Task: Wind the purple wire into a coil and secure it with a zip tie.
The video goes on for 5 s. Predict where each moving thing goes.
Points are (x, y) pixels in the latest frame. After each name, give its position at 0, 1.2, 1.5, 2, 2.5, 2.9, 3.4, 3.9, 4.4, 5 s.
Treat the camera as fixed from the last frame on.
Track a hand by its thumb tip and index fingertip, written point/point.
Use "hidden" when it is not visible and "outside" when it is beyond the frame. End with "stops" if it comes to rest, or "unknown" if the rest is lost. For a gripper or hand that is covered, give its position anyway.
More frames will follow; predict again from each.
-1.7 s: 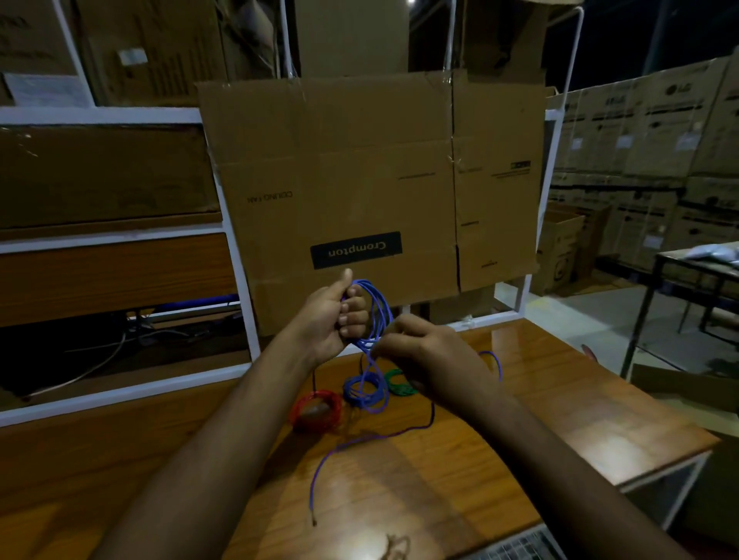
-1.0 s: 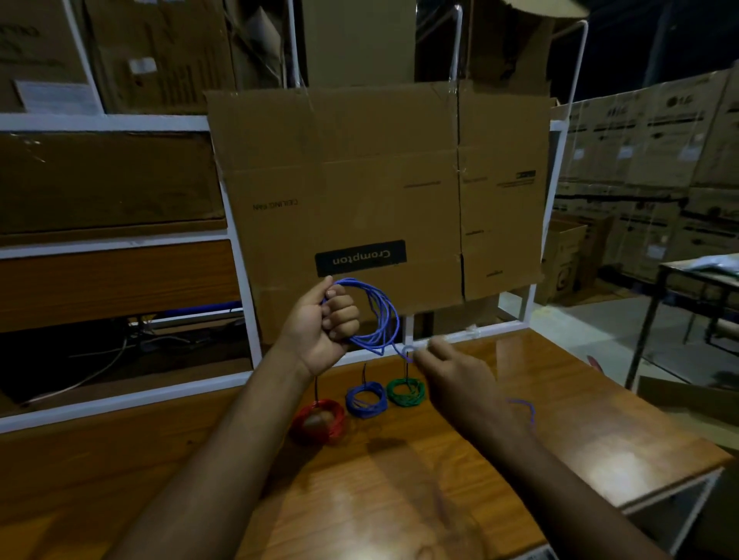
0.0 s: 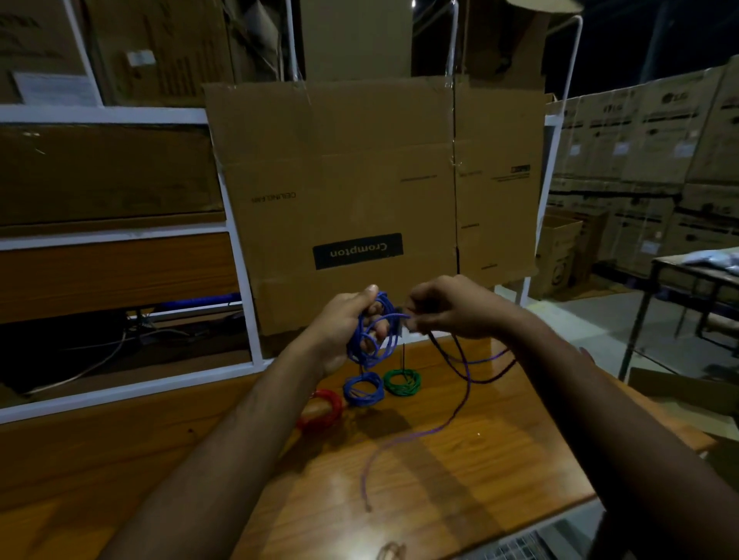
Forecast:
purple-blue wire: (374, 328) (390, 381) (387, 396) (382, 421) (377, 443) (374, 439) (378, 413) (373, 397) (371, 393) (369, 403)
left hand: (373, 286)/(374, 313) (368, 346)/(371, 368) unknown
right hand: (406, 322)/(410, 323) (415, 440)/(427, 412) unknown

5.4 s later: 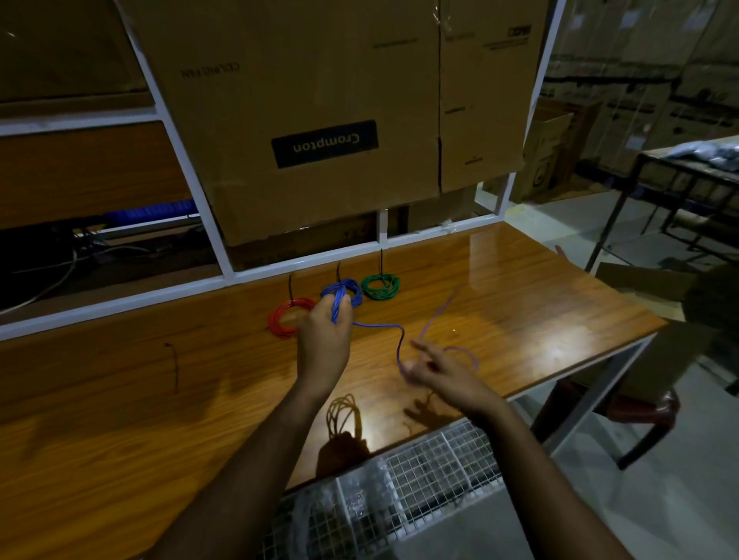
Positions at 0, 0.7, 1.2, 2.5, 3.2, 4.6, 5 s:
purple-blue wire: (341, 307) (374, 349) (381, 359) (330, 278) (366, 316) (378, 341) (375, 342)
left hand: (344, 298)/(347, 322) (365, 296)/(364, 321) (376, 307)/(364, 331) (295, 235)/(289, 256) (363, 268)/(368, 299) (373, 276)/(375, 300) (366, 285)/(368, 313)
right hand: (407, 367)/(407, 344) (464, 287)/(452, 298) (525, 263)/(513, 276) (432, 366)/(425, 368) (378, 343)/(360, 334) (392, 310)/(390, 327) (379, 299)/(385, 317)

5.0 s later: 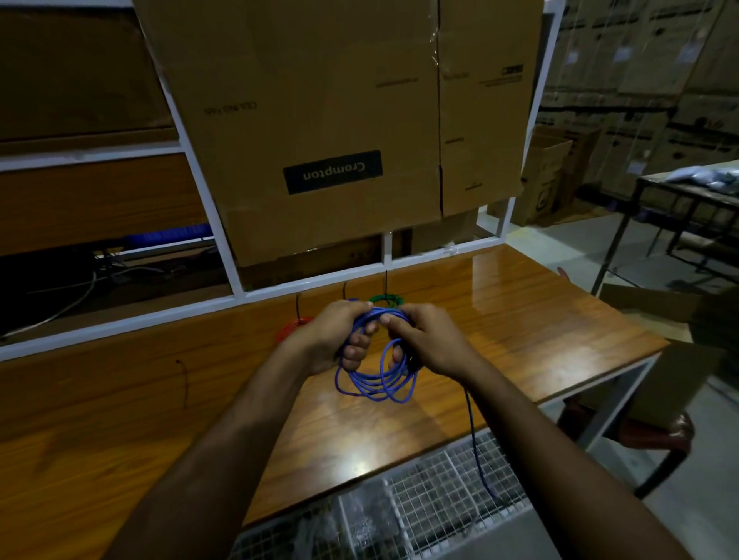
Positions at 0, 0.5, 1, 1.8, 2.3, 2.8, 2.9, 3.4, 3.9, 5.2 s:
purple-blue wire: (378, 357) (367, 353) (373, 355) (366, 344) (370, 329) (357, 319) (355, 317) (348, 310) (351, 332) (355, 336)
left hand: (370, 302)/(371, 329) (355, 304)/(346, 328) (368, 307)/(365, 333) (362, 294)/(350, 314) (349, 269)/(348, 298) (337, 272)/(328, 294) (333, 271)/(326, 291) (328, 267)/(322, 287) (343, 284)/(332, 305) (339, 297)/(339, 314)
right hand: (382, 316)/(388, 332) (412, 334)/(411, 340) (442, 267)/(432, 283) (362, 336)/(352, 302) (382, 297)/(376, 317) (445, 296)/(403, 310) (449, 327)/(410, 313) (403, 349)/(404, 339) (498, 300)/(485, 306) (402, 300)/(395, 297)

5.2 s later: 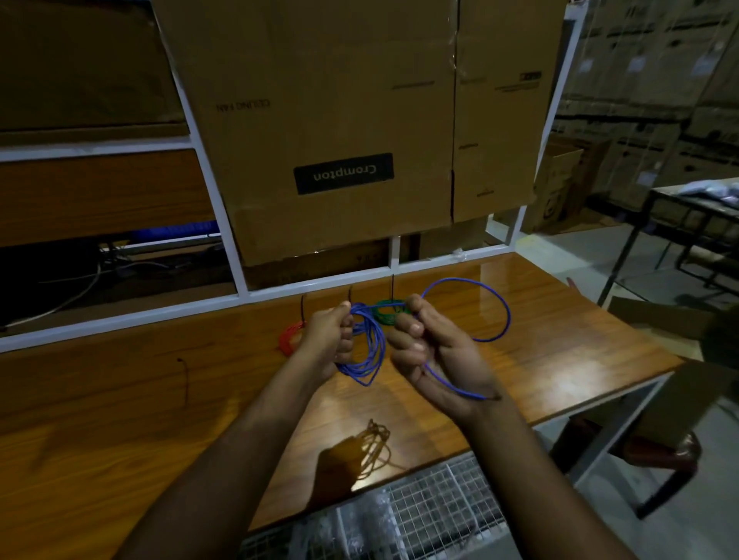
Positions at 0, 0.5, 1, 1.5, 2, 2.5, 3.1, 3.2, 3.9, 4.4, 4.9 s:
purple-blue wire: (363, 344) (363, 345) (361, 328) (343, 318) (359, 319) (362, 328) (397, 351) (396, 355) (364, 358) (371, 326) (371, 331)
left hand: (346, 302)/(347, 320) (344, 305)/(335, 323) (332, 293)/(323, 309) (313, 276)/(305, 297) (329, 281)/(330, 301) (353, 288)/(357, 311) (380, 277)/(390, 311) (384, 276)/(390, 313) (354, 304)/(341, 329) (328, 292)/(339, 316) (327, 307)/(346, 330)
right hand: (414, 310)/(408, 307) (472, 303)/(470, 308) (434, 351)/(417, 343) (471, 316)/(467, 318) (424, 362)/(414, 358) (376, 345)/(371, 339) (388, 288)/(398, 281) (390, 285)/(399, 281) (486, 356)/(446, 324) (403, 349)/(416, 345) (417, 342)/(403, 345)

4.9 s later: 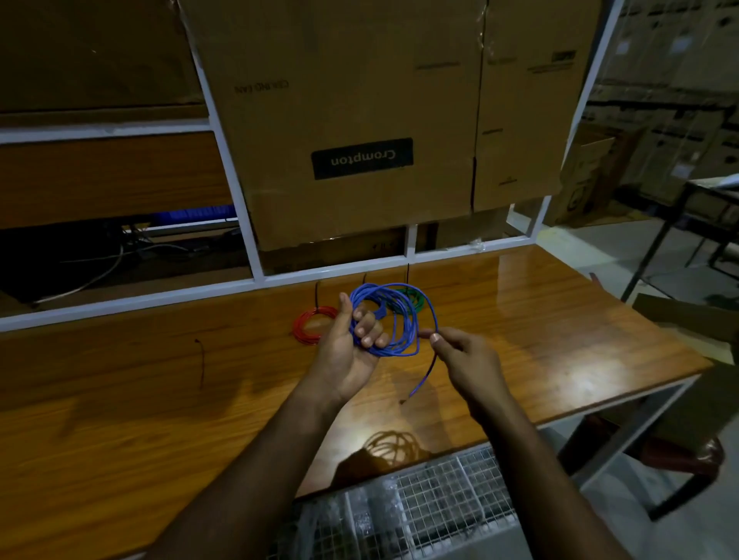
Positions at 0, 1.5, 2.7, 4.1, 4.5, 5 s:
purple-blue wire: (386, 320) (395, 332) (418, 395) (406, 377) (321, 374) (209, 384)
black zip tie: (202, 361) (202, 361) (202, 361) (202, 361) (202, 361) (256, 359)
left hand: (342, 293)/(360, 317) (350, 303)/(372, 327) (387, 299)/(419, 330) (401, 330)/(402, 335) (322, 342)/(317, 340) (200, 357)/(196, 354)
right hand: (432, 332)/(417, 335) (416, 362)/(402, 361) (425, 339)/(411, 318) (405, 348)/(412, 337) (325, 335)/(332, 352) (216, 327)/(213, 330)

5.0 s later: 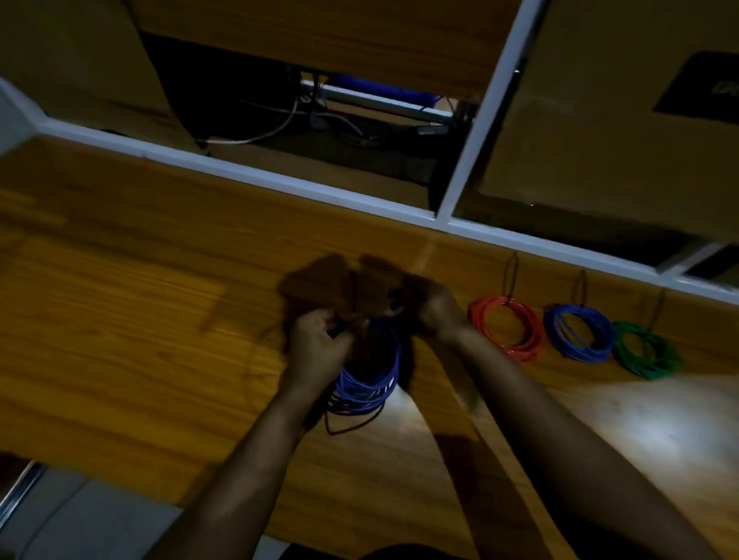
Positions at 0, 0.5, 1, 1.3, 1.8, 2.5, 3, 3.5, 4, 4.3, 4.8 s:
purple-blue wire: (366, 367) (379, 368) (582, 489) outside outside outside outside outside outside outside outside
black zip tie: (419, 340) (495, 381) (586, 428) outside outside outside outside outside outside outside outside
left hand: (363, 322)/(363, 322) (368, 319)/(365, 326) (581, 420)/(580, 432) (713, 548)/(712, 558) outside outside outside outside outside outside outside
right hand: (392, 287)/(384, 285) (387, 290)/(390, 275) (609, 395)/(608, 402) (734, 523)/outside outside outside outside outside outside outside outside

